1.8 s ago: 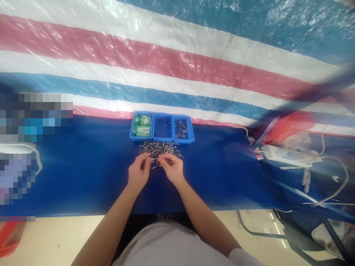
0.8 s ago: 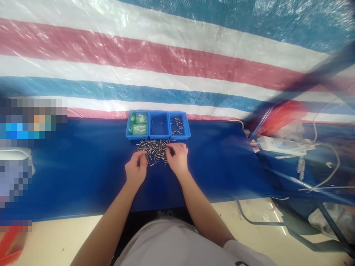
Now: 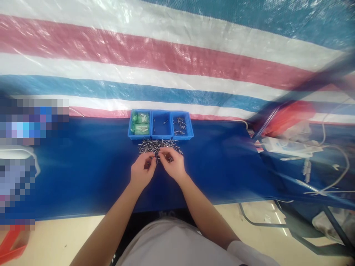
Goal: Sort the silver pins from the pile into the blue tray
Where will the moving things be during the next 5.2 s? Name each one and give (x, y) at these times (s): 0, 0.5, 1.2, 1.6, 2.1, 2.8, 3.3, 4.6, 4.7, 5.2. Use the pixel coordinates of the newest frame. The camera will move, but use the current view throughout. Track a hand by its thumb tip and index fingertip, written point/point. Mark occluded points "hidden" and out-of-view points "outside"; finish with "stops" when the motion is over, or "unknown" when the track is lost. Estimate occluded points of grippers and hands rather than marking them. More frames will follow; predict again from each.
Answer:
right hand: (162, 154)/(160, 149) (158, 156)/(156, 152) (157, 156)/(154, 154) (159, 155)/(156, 153) (159, 156)/(156, 154) (159, 156)/(156, 154) (160, 154)/(156, 152) (158, 156)/(155, 156) stops

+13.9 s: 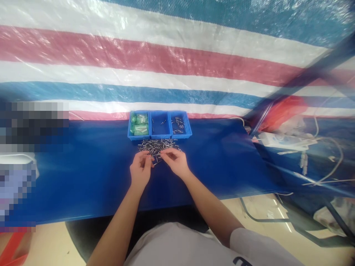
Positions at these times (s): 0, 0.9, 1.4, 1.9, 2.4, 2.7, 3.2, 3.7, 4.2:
silver pin: hidden hidden hidden hidden (153, 156) (159, 155) (158, 157) (159, 156) (160, 153)
left hand: (150, 157)/(149, 152) (149, 156)/(149, 154) (149, 157)/(150, 154) (149, 157)/(149, 155) (150, 159)/(151, 155) (157, 161)/(155, 155) (157, 162)/(153, 155) (158, 162)/(157, 156) (158, 162)/(157, 157)

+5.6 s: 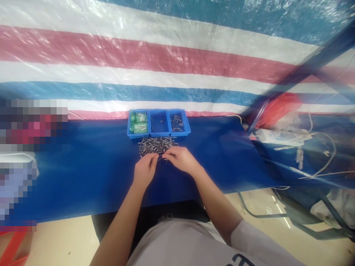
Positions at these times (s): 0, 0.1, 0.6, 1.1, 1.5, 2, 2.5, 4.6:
right hand: (164, 156)/(164, 159) (164, 154)/(167, 160) (164, 150)/(167, 159) (163, 152)/(162, 155) (161, 156)/(158, 155) (161, 155)/(159, 155) (161, 155)/(160, 158) unknown

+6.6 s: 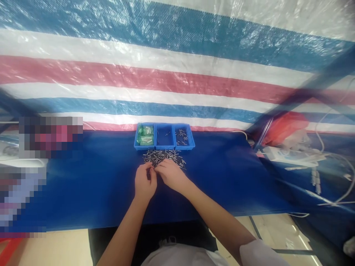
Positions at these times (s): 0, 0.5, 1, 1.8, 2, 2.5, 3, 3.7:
silver pin: (154, 168) (161, 164) stops
right hand: (159, 170)/(155, 172) (163, 162)/(165, 159) (161, 166)/(161, 163) stops

